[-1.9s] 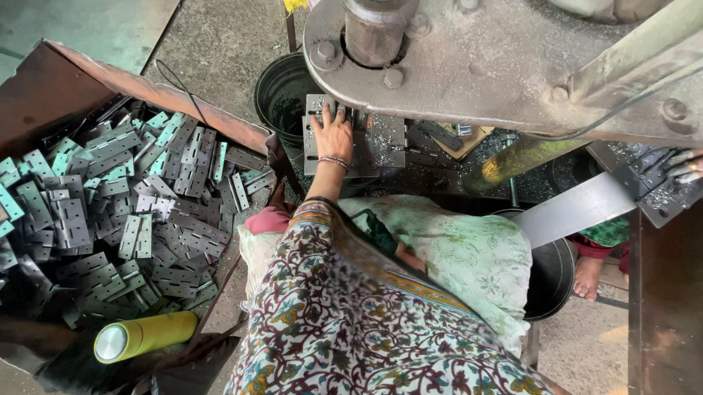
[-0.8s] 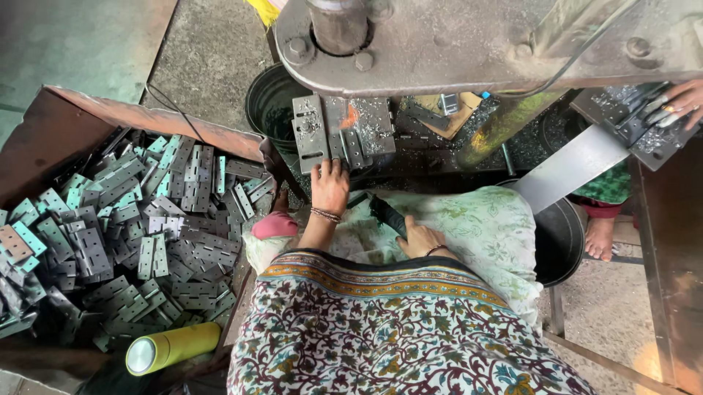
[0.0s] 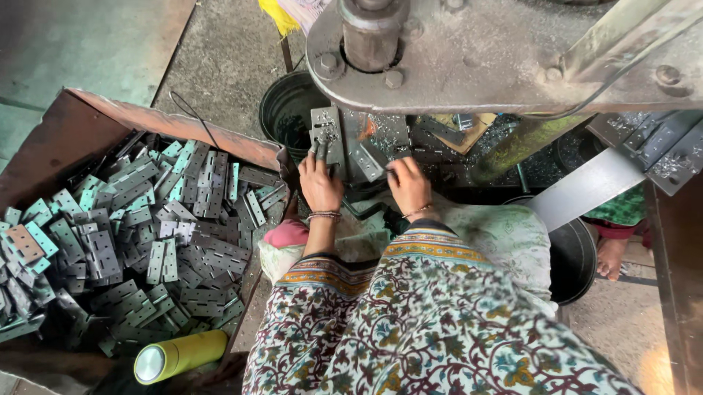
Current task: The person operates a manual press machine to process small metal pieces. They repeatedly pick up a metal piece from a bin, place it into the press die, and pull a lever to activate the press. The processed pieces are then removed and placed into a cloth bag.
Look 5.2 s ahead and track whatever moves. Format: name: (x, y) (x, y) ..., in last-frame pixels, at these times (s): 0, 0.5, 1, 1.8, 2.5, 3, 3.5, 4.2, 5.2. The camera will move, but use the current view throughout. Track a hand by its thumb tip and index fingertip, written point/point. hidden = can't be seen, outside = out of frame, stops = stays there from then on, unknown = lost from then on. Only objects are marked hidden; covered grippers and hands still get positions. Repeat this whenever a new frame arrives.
press lever with black wrapped handle: (394, 221) (399, 224) (396, 233) (395, 225) (397, 231) (395, 232) (395, 235) (411, 232) (410, 236)
steel butt hinge: (368, 162) (363, 154) (359, 147) (358, 140) (359, 137) (360, 132) (358, 131) (281, 177) hidden
left hand: (334, 177)/(325, 156) (361, 180)/(358, 175) (357, 174)/(354, 170) (358, 167)/(354, 164) (355, 163)/(353, 157) (359, 157)/(353, 150) (358, 155)/(353, 149) (290, 185)/(278, 179) (237, 268)/(223, 275)
right hand: (390, 177)/(393, 170) (404, 237)/(412, 219) (409, 247)/(420, 234) (404, 244)/(412, 228) (404, 251)/(410, 235) (400, 248)/(407, 233) (404, 251)/(409, 235) (413, 247)/(410, 235) (415, 251)/(405, 238)

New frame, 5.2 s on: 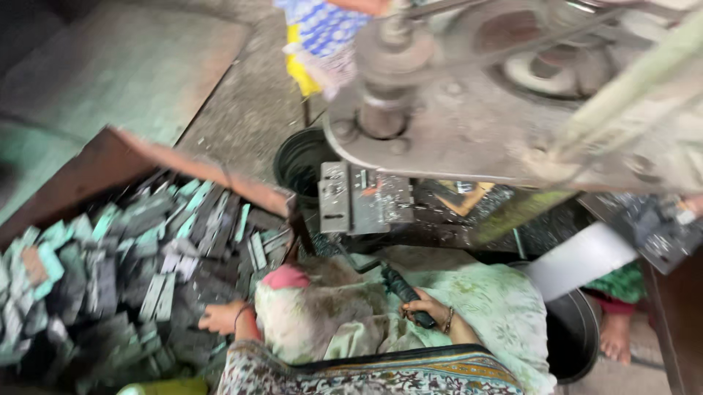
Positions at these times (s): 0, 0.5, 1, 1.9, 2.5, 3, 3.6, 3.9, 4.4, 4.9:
press lever with black wrapped handle: (403, 291) (407, 300) (395, 292) (389, 282) (390, 287) (391, 289) (390, 284) (391, 290) stops
steel butt hinge: hidden (231, 277) (353, 213) (361, 204) (364, 201) (363, 193) stops
left hand: (227, 304)/(211, 310) (213, 275)/(213, 270) (354, 240)/(351, 230) (358, 223)/(354, 220) (360, 224)/(357, 219) (357, 216)/(356, 213) (355, 212)/(354, 206) (356, 209)/(355, 203) stops
right hand: (406, 307)/(398, 292) (403, 311)/(398, 301) (397, 306)/(389, 295) (394, 305)/(402, 284) (390, 305)/(398, 289) (396, 305)/(403, 289) (395, 308)/(402, 293) (389, 308)/(399, 290) stops

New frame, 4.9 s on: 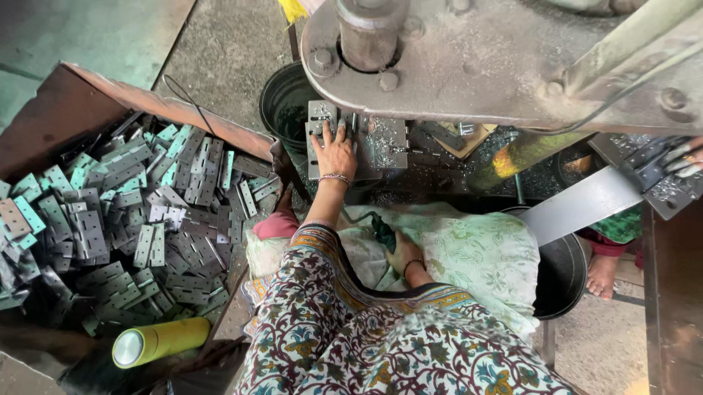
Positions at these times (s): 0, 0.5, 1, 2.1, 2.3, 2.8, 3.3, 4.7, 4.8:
steel butt hinge: (355, 129) (354, 155) (354, 159) (359, 165) (361, 166) (356, 149) (356, 145) (353, 127) (354, 130)
left hand: (350, 147)/(346, 140) (351, 187)/(345, 183) (351, 181)/(348, 176) (355, 178)/(347, 166) (361, 182)/(353, 167) (357, 175)/(351, 171) (350, 173)/(347, 166) (348, 156)/(346, 148) (349, 155)/(347, 147)
right hand: (386, 251)/(396, 233) (392, 248)/(400, 230) (391, 251)/(399, 232) (378, 187)/(376, 176) (377, 194)/(374, 181) (393, 247)/(400, 220) (384, 246)/(394, 222) stops

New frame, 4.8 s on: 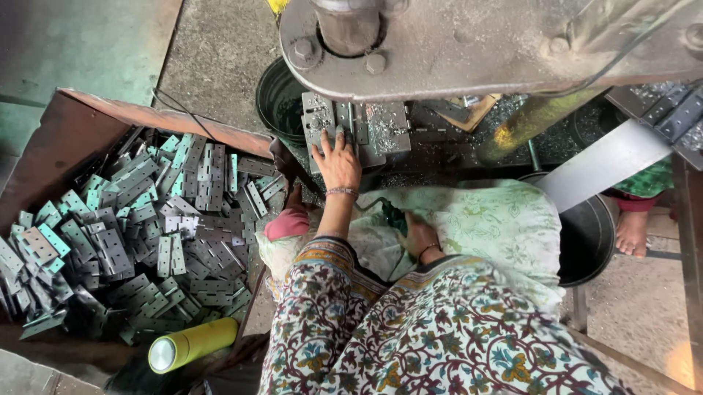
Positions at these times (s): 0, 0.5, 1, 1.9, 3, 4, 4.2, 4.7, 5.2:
steel butt hinge: hidden hidden hidden hidden hidden (198, 236) (201, 201) (356, 148) (353, 151)
left hand: (351, 150)/(347, 142) (346, 144)/(345, 136) (347, 145)/(344, 136) (353, 141)/(346, 139) (246, 244)/(233, 234) (224, 240)/(213, 236) (225, 215)/(215, 207) (367, 188)/(370, 174) (360, 188)/(358, 183)
right hand: (399, 233)/(406, 211) (403, 236)/(409, 212) (405, 237)/(408, 215) (406, 243)/(409, 219) (417, 226)/(404, 224) (417, 230)/(406, 233) (412, 232)/(399, 228) (411, 234)/(400, 229) (410, 235)/(397, 224)

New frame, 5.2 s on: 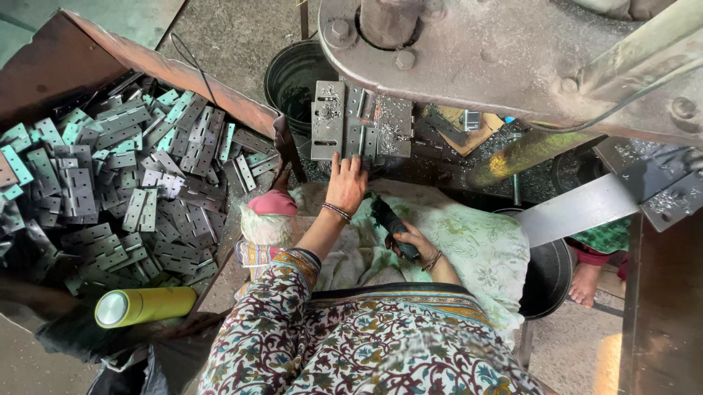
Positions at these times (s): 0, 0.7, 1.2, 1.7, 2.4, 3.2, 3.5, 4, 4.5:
steel butt hinge: (361, 142) (360, 129) (359, 130) (361, 119) (359, 113) (361, 114) (360, 110) (362, 137) (361, 141)
left hand: (361, 179)/(359, 174) (355, 153)/(350, 152) (353, 157)/(351, 151) (352, 143)/(352, 136) (352, 136)/(351, 130) (357, 127)/(352, 120) (356, 129)/(351, 122) (354, 168)/(351, 164) (354, 169)/(353, 162)
right hand: (398, 234)/(387, 222) (392, 240)/(397, 218) (387, 240)/(393, 221) (382, 239)/(393, 218) (382, 240)/(390, 221) (381, 239)/(392, 217) (379, 237)/(390, 218) (390, 235)/(398, 219) (390, 238)/(397, 222)

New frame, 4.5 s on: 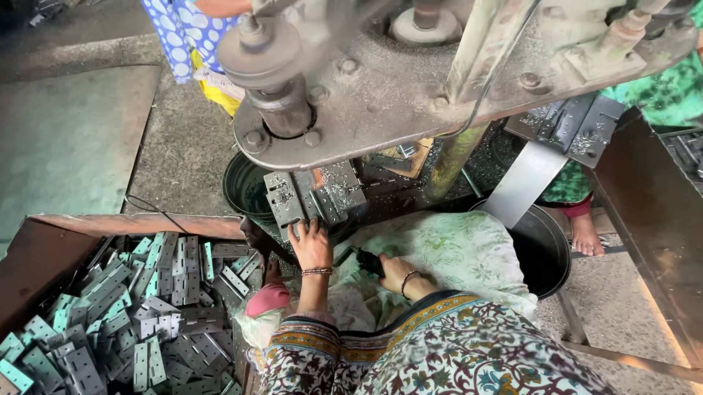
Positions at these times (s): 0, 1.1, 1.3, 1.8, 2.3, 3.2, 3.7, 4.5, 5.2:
steel butt hinge: (319, 206) (306, 215) (332, 211) (320, 204) (316, 196) (313, 186) (309, 184) stops
left hand: (322, 232)/(320, 226) (307, 228)/(301, 223) (315, 221)/(311, 223) (318, 223)/(305, 211) (321, 219)/(319, 216) (316, 206)/(312, 201) (316, 207)/(311, 205) (309, 202)/(307, 198) (315, 201)/(308, 198)
right hand: (383, 279)/(383, 261) (361, 247)/(365, 227) (349, 222)/(353, 205) (342, 234)/(331, 219) (384, 279)/(379, 252) stops

